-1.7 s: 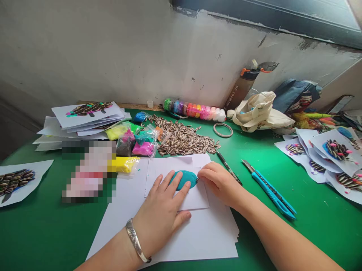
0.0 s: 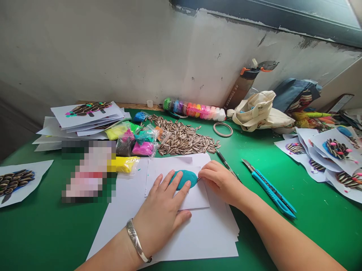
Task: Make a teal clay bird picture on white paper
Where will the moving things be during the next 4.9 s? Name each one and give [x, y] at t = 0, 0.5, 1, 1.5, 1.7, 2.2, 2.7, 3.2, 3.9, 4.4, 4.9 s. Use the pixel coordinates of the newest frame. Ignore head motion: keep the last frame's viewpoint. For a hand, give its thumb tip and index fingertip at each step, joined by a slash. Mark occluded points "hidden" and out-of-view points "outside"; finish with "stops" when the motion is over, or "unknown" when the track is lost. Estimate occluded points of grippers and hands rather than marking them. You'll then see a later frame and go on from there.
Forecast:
small thin metal blade: [198, 179] [198, 180] [199, 180] [199, 180] [200, 180] [196, 185] [193, 188] [195, 186] [197, 184] [199, 173] [196, 174]
right hand: [205, 176]/[198, 180] [204, 175]/[199, 180] [204, 175]/[198, 181] [204, 176]/[199, 181] [205, 175]/[200, 180] [201, 182]/[197, 187] [199, 185]/[196, 190] [199, 184]/[197, 189] [201, 180]/[200, 186] [205, 172]/[200, 175] [201, 174]/[198, 177]

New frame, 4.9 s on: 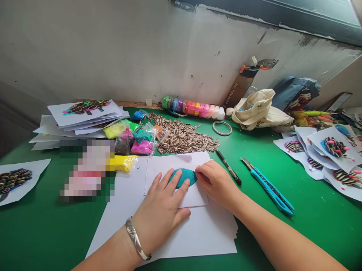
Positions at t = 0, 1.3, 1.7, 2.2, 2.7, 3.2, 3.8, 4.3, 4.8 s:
small thin metal blade: [195, 172] [197, 171] [195, 172] [193, 170] [188, 165] [186, 169] [185, 167] [181, 168] [181, 167]
right hand: [200, 172]/[196, 176] [201, 171]/[199, 176] [199, 173]/[197, 176] [198, 171]/[196, 175] [192, 166]/[190, 169] [190, 168]/[188, 171] [189, 165]/[187, 171] stops

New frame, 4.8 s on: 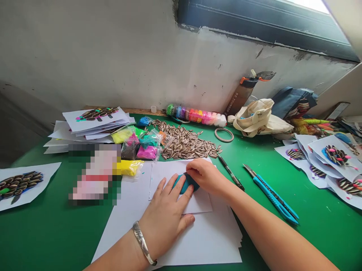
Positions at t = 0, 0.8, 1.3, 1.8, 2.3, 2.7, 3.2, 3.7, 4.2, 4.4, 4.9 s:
small thin metal blade: [186, 172] [193, 175] [198, 187] [197, 190] [190, 195] [192, 195] [192, 192] [203, 183] stops
right hand: [191, 170]/[190, 175] [199, 173]/[198, 178] [204, 186]/[202, 191] [202, 188]/[201, 195] [197, 192]/[197, 200] [197, 192]/[198, 199] [199, 189]/[198, 196] [207, 180]/[207, 185] stops

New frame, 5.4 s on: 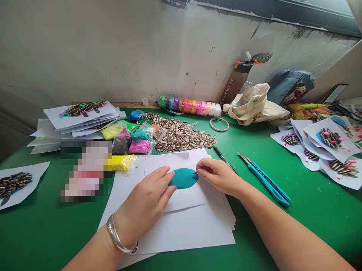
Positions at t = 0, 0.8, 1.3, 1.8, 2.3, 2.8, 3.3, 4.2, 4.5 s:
small thin metal blade: [195, 172] [194, 172] [194, 170] [197, 163] [196, 163] hidden hidden hidden hidden
left hand: [173, 186]/[177, 174] [180, 208]/[187, 185] [182, 210]/[188, 185] [183, 209]/[190, 183] [182, 209]/[190, 180] [164, 185]/[171, 178] [163, 190]/[170, 179] stops
right hand: [200, 170]/[199, 175] [198, 170]/[197, 174] [198, 168]/[197, 173] [202, 162]/[200, 165] [202, 163]/[198, 166] [183, 193]/[174, 178] [176, 209]/[169, 180] [176, 196]/[173, 174] [176, 194]/[175, 172]

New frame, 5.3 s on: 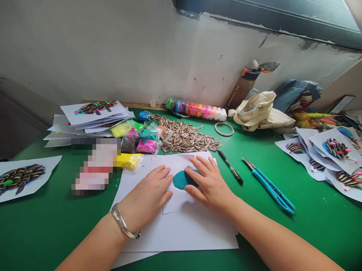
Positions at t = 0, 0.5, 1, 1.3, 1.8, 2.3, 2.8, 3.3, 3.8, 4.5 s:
right hand: [187, 187]/[185, 170] [185, 187]/[183, 173] [193, 179]/[189, 169] [200, 172]/[195, 164] [201, 179]/[193, 169] [191, 220]/[180, 188] [195, 220]/[184, 190] [196, 215]/[185, 189] [201, 219]/[188, 190] [208, 209]/[198, 186]

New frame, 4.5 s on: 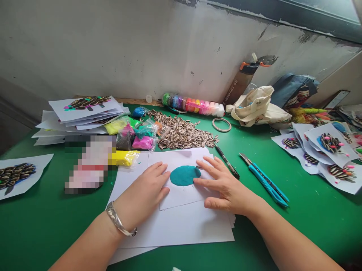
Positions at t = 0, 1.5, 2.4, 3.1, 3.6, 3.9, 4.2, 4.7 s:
right hand: [204, 205]/[194, 182] [201, 186]/[194, 169] [203, 183]/[196, 167] stops

